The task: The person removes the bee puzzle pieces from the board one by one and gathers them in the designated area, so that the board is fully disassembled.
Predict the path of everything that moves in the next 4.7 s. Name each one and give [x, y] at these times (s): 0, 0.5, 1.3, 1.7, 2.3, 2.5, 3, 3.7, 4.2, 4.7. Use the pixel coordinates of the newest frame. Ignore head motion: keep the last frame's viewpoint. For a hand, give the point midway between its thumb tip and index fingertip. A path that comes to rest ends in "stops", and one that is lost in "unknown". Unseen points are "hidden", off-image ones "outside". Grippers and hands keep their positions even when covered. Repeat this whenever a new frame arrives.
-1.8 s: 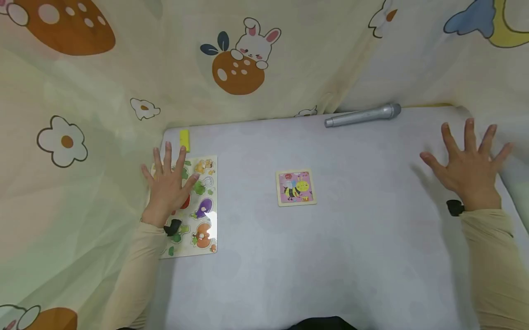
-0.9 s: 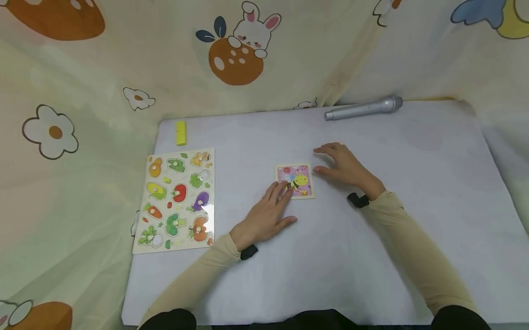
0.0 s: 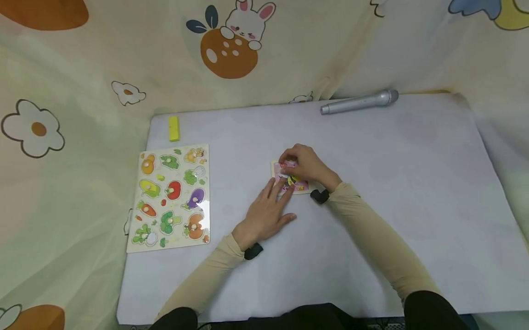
small pink corner puzzle piece: [279, 168] [279, 168] [279, 167] [278, 167] [278, 166] [278, 166] [279, 165] [281, 163] [301, 155] [320, 151]
right hand: [283, 167] [283, 168] [281, 168] [282, 168] [281, 167] [280, 167] [282, 168] [283, 164] [305, 152] [326, 149]

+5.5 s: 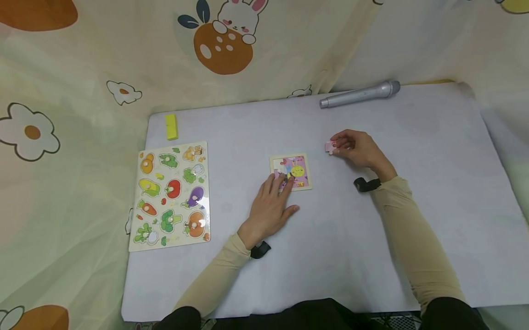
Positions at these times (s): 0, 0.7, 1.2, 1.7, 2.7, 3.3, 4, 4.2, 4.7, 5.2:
right hand: [336, 146] [334, 149] [334, 149] [334, 150] [318, 150] [290, 163] stops

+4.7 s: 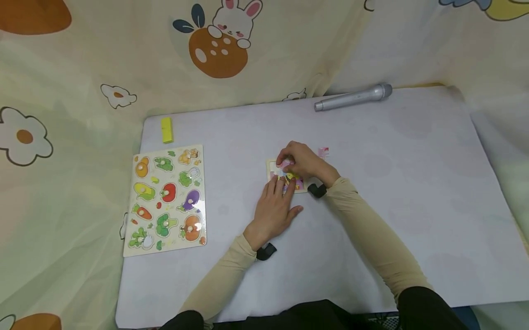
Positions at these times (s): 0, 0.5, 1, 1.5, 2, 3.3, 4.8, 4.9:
pink edge puzzle piece with red tab: [285, 164] [286, 163] [285, 164] [285, 164] [285, 165] [327, 145] [341, 150] [342, 150]
right hand: [284, 168] [283, 165] [287, 165] [287, 166] [287, 164] [332, 144] [349, 150] [349, 150]

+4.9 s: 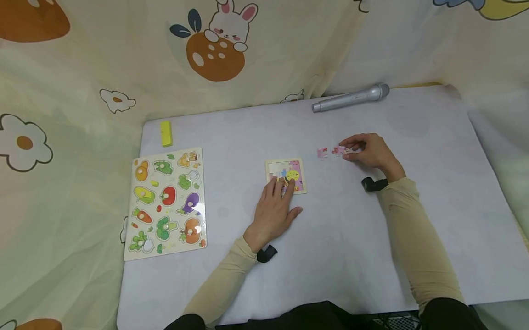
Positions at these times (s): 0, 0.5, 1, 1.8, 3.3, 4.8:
pink and yellow corner puzzle piece: [295, 166] [295, 166] [295, 166] [295, 165] [295, 166] [343, 147]
right hand: [347, 150] [345, 149] [325, 151] [300, 165] [299, 166] [349, 146]

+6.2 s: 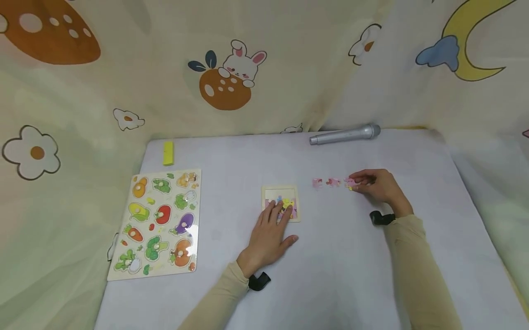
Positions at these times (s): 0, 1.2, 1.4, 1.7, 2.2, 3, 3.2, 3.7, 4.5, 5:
right hand: [356, 184] [356, 186] [356, 185] [356, 185] [356, 185] [308, 189] [292, 195] [275, 204] stops

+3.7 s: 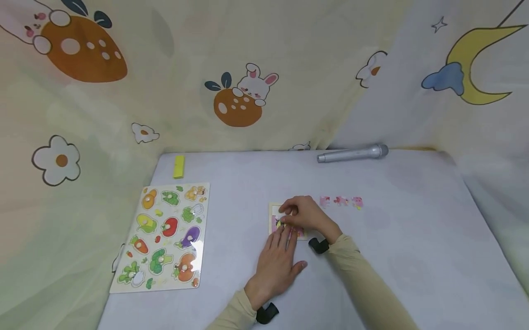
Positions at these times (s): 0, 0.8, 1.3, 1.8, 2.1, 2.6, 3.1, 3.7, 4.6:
pink puzzle piece with white bee wing: [277, 219] [277, 221] [278, 219] [283, 211] [292, 207] [308, 205] [325, 209] [328, 215] [326, 218]
right hand: [283, 218] [281, 220] [282, 219] [287, 211] [296, 205] [310, 206] [328, 210] [332, 216] [332, 220]

